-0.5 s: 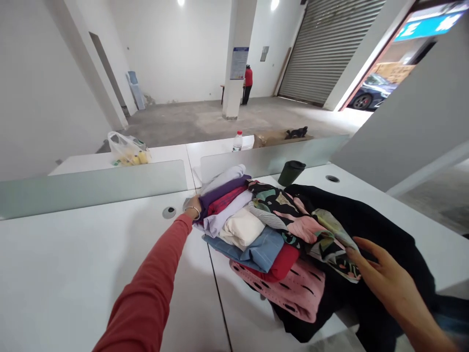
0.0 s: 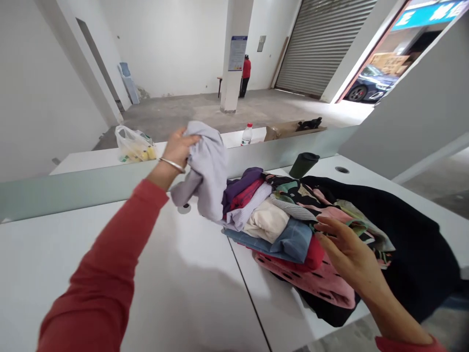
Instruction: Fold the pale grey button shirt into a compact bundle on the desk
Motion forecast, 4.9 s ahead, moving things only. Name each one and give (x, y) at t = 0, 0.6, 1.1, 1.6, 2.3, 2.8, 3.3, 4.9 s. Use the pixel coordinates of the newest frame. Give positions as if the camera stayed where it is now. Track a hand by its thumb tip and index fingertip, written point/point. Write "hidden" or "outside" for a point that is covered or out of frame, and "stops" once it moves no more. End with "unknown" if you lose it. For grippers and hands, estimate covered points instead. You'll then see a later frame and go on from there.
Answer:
pale grey button shirt: (205, 171) (101, 349) (120, 293) (125, 310) outside outside outside outside
left hand: (198, 137)/(199, 130) (56, 261)/(75, 257) (81, 253)/(98, 244) (87, 304)/(95, 288) outside unknown
right hand: (315, 234)/(315, 219) (234, 303)/(230, 292) (172, 297)/(170, 269) (173, 276)/(176, 267) outside outside/(153, 324) (141, 274)/(146, 243) outside

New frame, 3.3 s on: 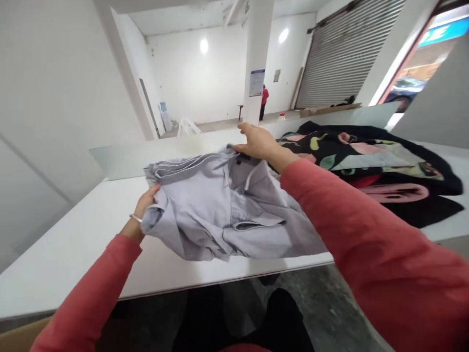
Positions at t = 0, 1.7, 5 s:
pale grey button shirt: (224, 207) (222, 258) (209, 203)
right hand: (236, 148)/(238, 130) (289, 312)/(289, 330) unknown

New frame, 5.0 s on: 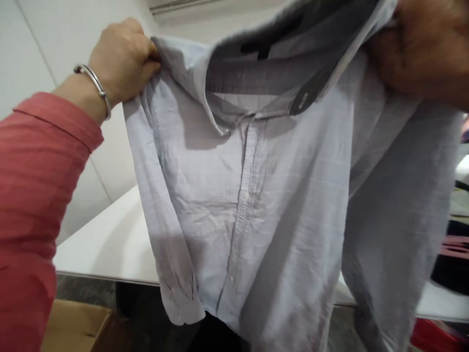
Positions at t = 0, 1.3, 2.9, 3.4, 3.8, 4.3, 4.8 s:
pale grey button shirt: (267, 196) (254, 223) (260, 237) (267, 237) (275, 247) (284, 241) (282, 264)
left hand: (159, 67)/(158, 59) (195, 117)/(194, 122) (279, 174)/(268, 174) (290, 174)/(279, 172) (286, 173)/(274, 170) (283, 168)/(271, 166) (228, 189)/(223, 180)

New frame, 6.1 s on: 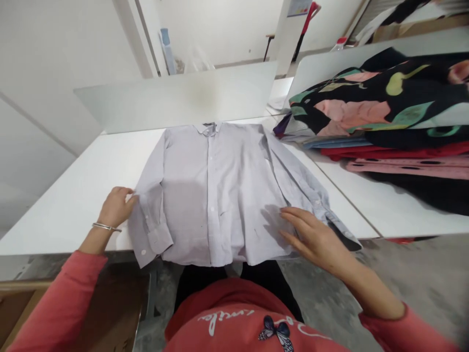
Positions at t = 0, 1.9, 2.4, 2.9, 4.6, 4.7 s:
pale grey button shirt: (224, 194) (222, 204) (224, 197) (225, 200) (216, 197) (216, 193)
left hand: (138, 194)/(136, 194) (150, 240)/(153, 237) (132, 247)/(137, 239) (131, 244)/(132, 235) (274, 159)/(273, 156) (267, 137)/(269, 138)

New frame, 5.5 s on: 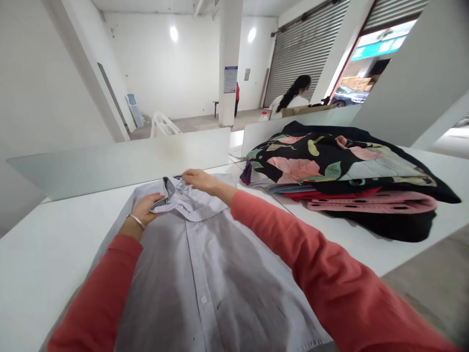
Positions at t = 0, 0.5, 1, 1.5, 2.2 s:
pale grey button shirt: (202, 264) (201, 251) (196, 252) (200, 247) (201, 238)
right hand: (187, 177)/(185, 181) (220, 195)/(219, 191) (218, 203)/(220, 194) (226, 186)/(224, 181) (230, 179)/(227, 180)

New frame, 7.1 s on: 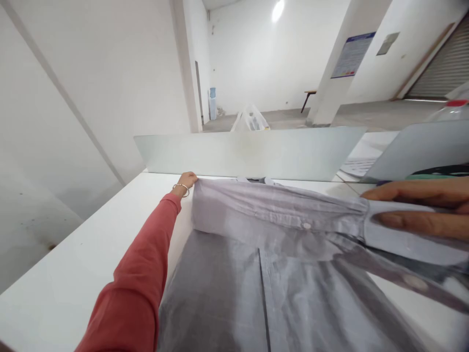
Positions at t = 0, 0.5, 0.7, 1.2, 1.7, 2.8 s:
pale grey button shirt: (264, 269) (268, 266) (263, 264) (263, 276) (260, 276) (257, 278)
left hand: (196, 181)/(199, 182) (196, 179)/(195, 179) (194, 182)/(196, 176) (196, 227)/(196, 212) (188, 211)/(193, 208) (214, 226)/(214, 214)

